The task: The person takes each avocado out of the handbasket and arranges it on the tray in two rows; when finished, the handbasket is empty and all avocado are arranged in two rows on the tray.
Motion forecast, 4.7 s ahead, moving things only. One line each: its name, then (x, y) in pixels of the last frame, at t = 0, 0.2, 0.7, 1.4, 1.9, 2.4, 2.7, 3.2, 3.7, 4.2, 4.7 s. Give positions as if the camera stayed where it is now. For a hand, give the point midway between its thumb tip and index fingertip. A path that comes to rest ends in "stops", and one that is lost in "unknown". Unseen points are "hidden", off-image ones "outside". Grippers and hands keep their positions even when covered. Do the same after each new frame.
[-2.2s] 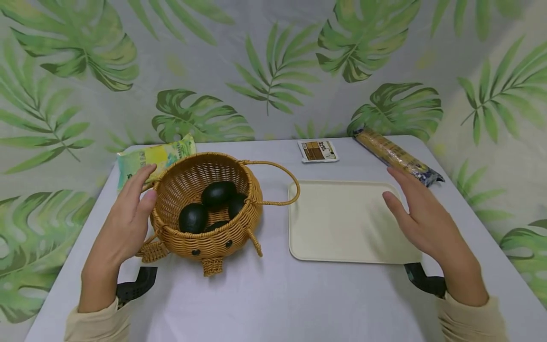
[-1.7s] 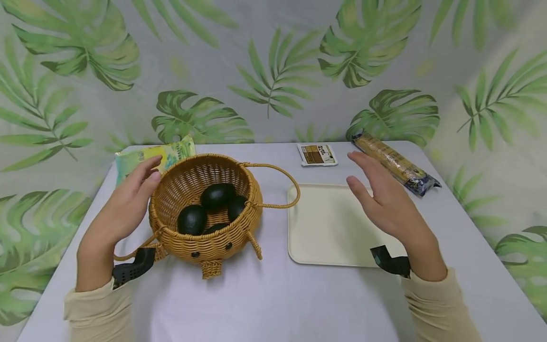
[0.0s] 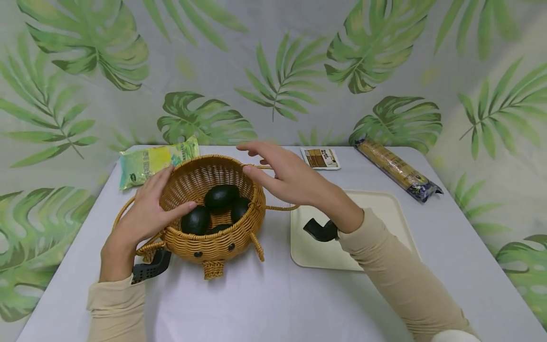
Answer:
dark green avocado: (221, 198) (221, 198) (221, 198) (221, 198) (221, 198) (221, 198) (221, 198) (221, 198) (220, 198) (217, 198) (208, 193)
right hand: (245, 160) (233, 153) (209, 154) (197, 186) (195, 186) (197, 193) (201, 194) (208, 199) (218, 199) (213, 198) (205, 192)

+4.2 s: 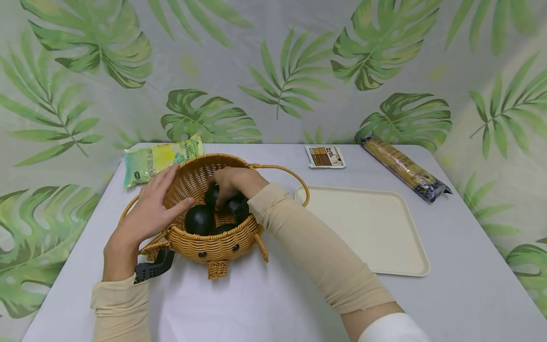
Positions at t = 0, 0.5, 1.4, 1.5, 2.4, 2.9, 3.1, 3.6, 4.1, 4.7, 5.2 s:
dark green avocado: (220, 197) (211, 192) (198, 183) (197, 181) (195, 168) (205, 166) (212, 169) (240, 173) (264, 179) (291, 181) (319, 184)
right hand: (217, 197) (208, 191) (195, 183) (194, 181) (196, 167) (204, 165) (212, 169) (237, 166) (259, 169) (289, 170) (319, 172)

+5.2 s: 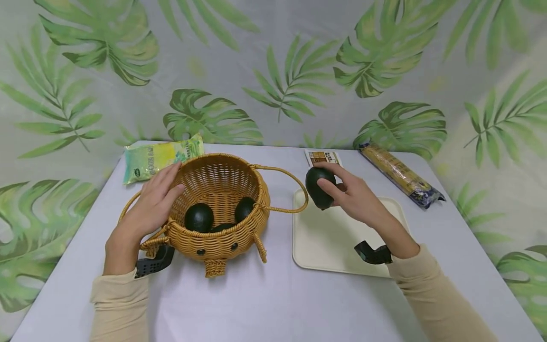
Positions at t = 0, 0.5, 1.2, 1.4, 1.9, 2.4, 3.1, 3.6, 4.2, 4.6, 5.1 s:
dark green avocado: (320, 186) (337, 193) (345, 205) (346, 205) (343, 202) (348, 202) stops
right hand: (319, 174) (335, 190) (343, 201) (344, 201) (343, 194) (338, 176) (299, 160) (270, 151) (247, 162) (230, 166) (210, 173)

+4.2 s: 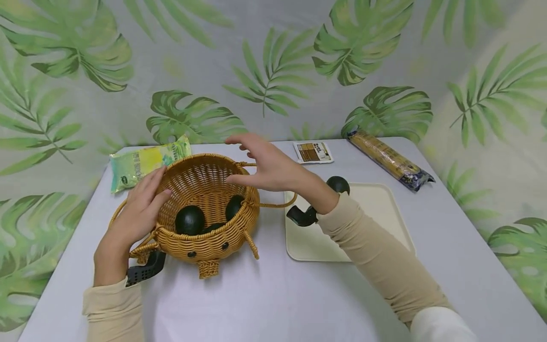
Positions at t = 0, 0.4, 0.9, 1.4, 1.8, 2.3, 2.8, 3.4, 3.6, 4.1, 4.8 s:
right hand: (230, 161) (212, 165) (192, 174) (184, 187) (180, 194) (171, 197) (176, 208) (190, 223) (191, 222) (195, 225) (189, 222)

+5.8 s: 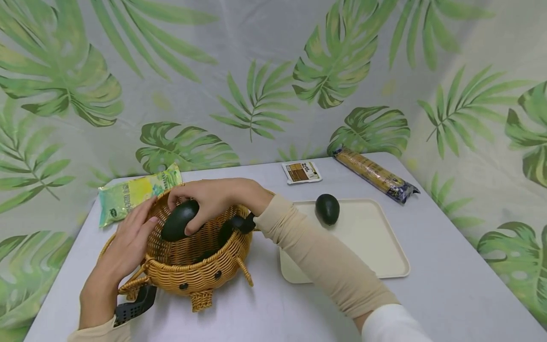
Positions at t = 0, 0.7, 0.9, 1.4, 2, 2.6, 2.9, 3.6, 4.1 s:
dark green avocado: (179, 221) (186, 210) (186, 208) (201, 206) (229, 205) (258, 197) (273, 194) (307, 193) (326, 194)
right hand: (184, 222) (184, 212) (186, 208) (203, 204) (231, 204) (260, 198) (273, 194) (307, 190) (327, 191)

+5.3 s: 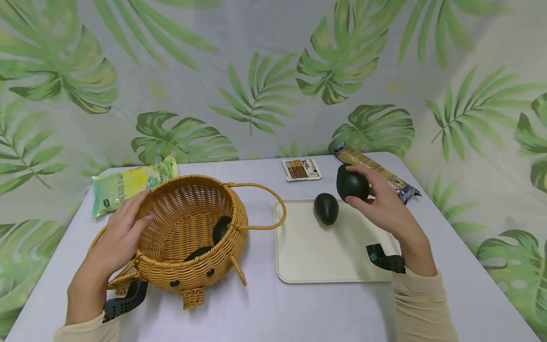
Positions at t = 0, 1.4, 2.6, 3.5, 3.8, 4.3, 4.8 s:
dark green avocado: (352, 184) (354, 206) stops
right hand: (349, 182) (350, 203) (349, 203) (353, 193) (353, 187) (344, 169) (322, 155)

